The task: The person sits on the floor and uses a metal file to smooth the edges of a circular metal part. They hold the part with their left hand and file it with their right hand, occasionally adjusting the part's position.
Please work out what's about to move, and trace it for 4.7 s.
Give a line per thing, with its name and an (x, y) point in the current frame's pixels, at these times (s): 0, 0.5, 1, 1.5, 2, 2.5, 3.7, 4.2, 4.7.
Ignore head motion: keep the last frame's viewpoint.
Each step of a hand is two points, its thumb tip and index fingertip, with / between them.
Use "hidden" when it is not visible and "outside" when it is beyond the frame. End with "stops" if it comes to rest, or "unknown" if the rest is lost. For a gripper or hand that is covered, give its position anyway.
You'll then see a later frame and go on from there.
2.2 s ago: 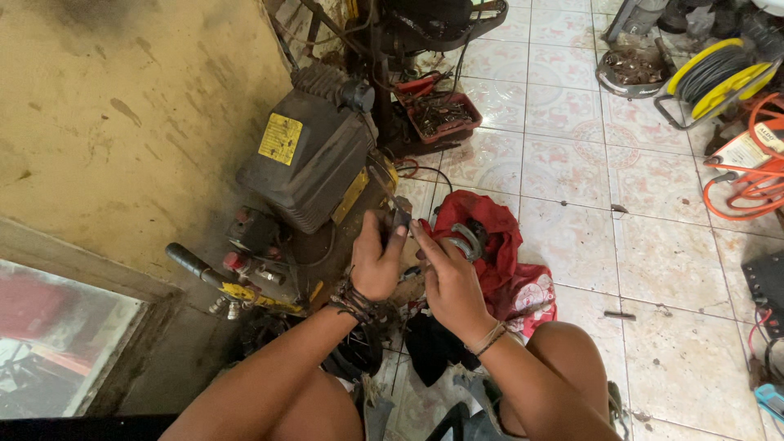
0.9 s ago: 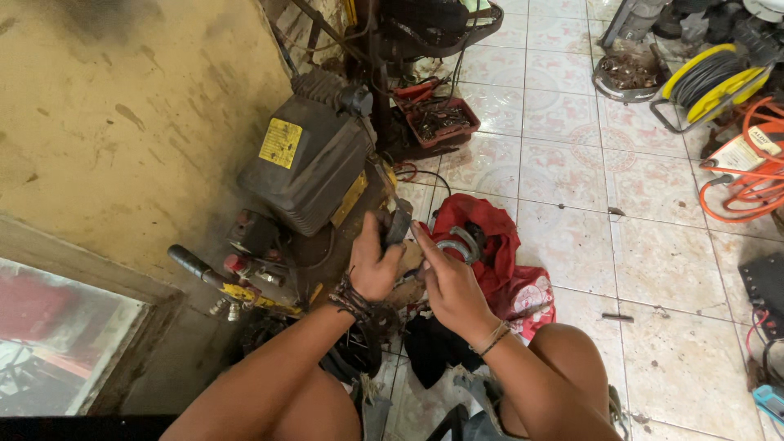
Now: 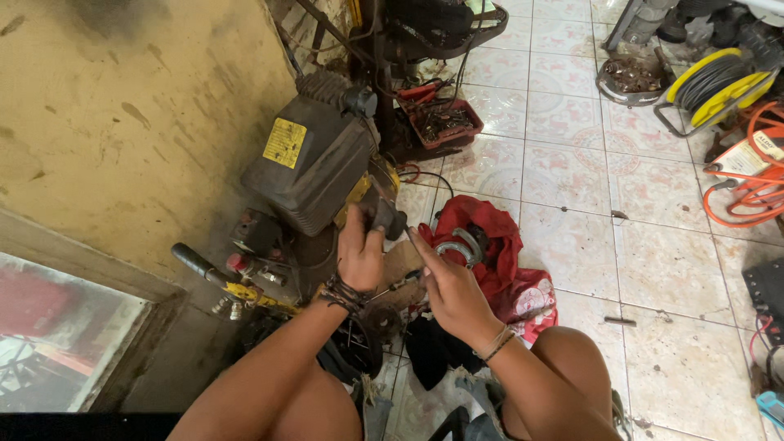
dark circular metal part: (387, 219) (395, 223) (384, 221) (404, 229) (387, 222) (404, 232) (389, 222) (409, 234) (395, 226)
left hand: (376, 228)/(373, 212) (393, 238)/(378, 215) (374, 232)/(349, 209) (404, 244)/(404, 231) (388, 228)/(361, 204) (403, 247)/(403, 233) (384, 238)/(384, 226) (411, 248)/(401, 222) (395, 241)/(372, 214)

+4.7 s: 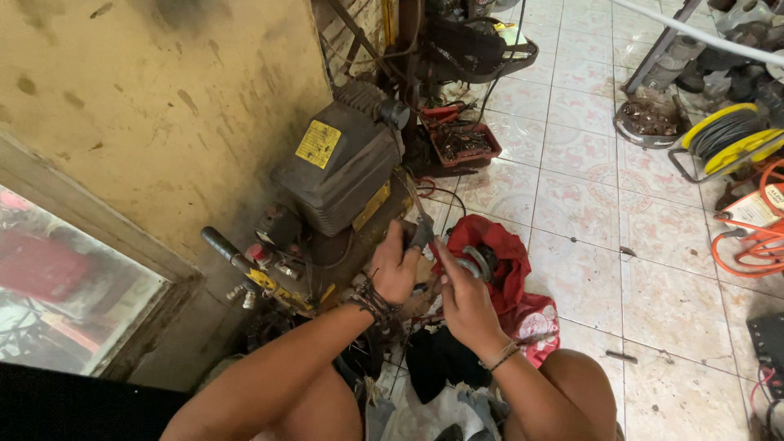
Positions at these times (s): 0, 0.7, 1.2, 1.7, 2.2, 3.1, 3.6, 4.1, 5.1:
left hand: (416, 247)/(396, 220) (409, 239)/(400, 222) (428, 250)/(415, 226) (413, 242)/(388, 217) (414, 243)/(411, 228) (417, 242)/(397, 219) (421, 248)/(418, 233) (409, 239)/(387, 217) (409, 244)/(394, 222)

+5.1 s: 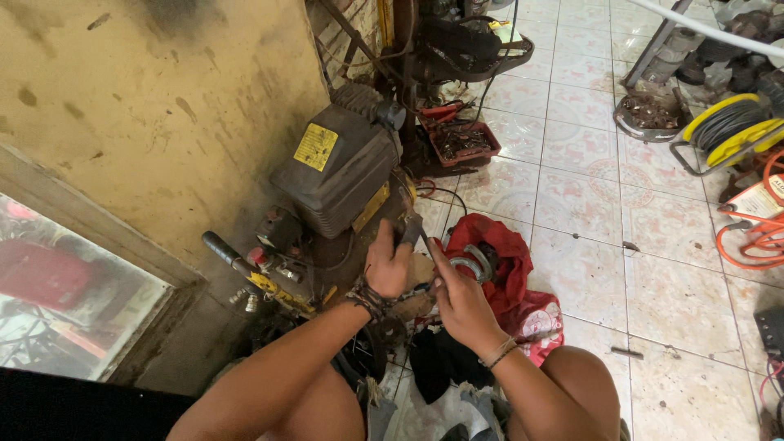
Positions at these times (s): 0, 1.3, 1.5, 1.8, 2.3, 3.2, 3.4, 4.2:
left hand: (407, 244)/(391, 222) (420, 252)/(417, 236) (406, 240)/(384, 219) (409, 250)/(409, 238) (411, 246)/(409, 234) (411, 245)/(405, 227) (399, 239)/(375, 218) (408, 240)/(383, 219)

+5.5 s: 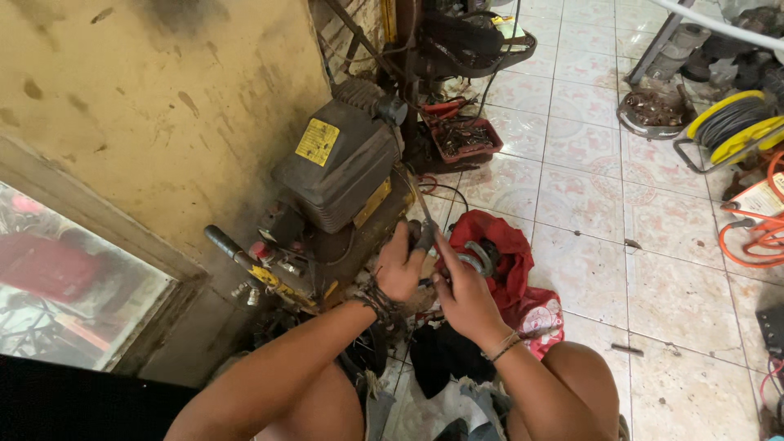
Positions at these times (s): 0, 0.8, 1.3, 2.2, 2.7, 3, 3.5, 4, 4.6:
dark circular metal part: (421, 235) (416, 233) (411, 226) (417, 232) (415, 234) (420, 235) (404, 231) (419, 235) (420, 236)
slim metal file: (432, 225) (428, 229) (427, 230) (429, 229) (427, 232) (431, 228) (418, 235) (430, 227) (430, 230)
left hand: (422, 247)/(409, 225) (413, 244)/(410, 229) (406, 237)/(405, 227) (415, 244)/(415, 232) (416, 245)/(400, 222) (415, 246)/(413, 230) (393, 232)/(371, 214) (415, 247)/(415, 230) (416, 249)/(406, 227)
right hand: (437, 275)/(436, 229) (432, 280)/(433, 235) (433, 281)/(434, 234) (433, 280)/(436, 233) (431, 284)/(432, 236) (434, 278)/(437, 234) (427, 291)/(425, 244) (431, 278)/(435, 231) (434, 280)/(435, 237)

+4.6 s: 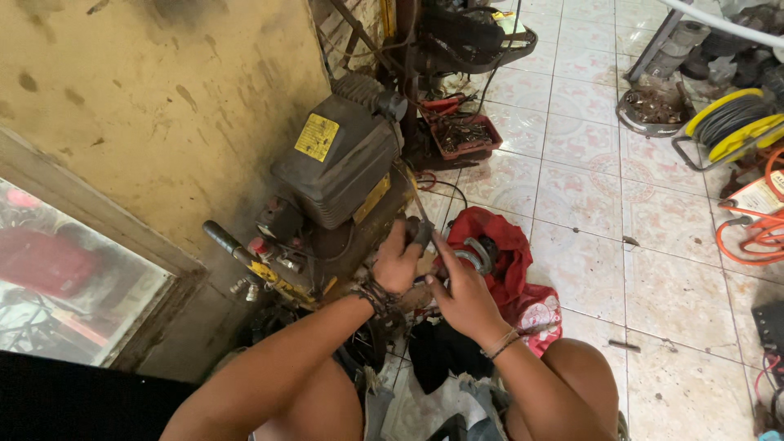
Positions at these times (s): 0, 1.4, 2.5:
left hand: (416, 245)/(405, 223) (415, 245)/(416, 236) (407, 236)/(403, 223)

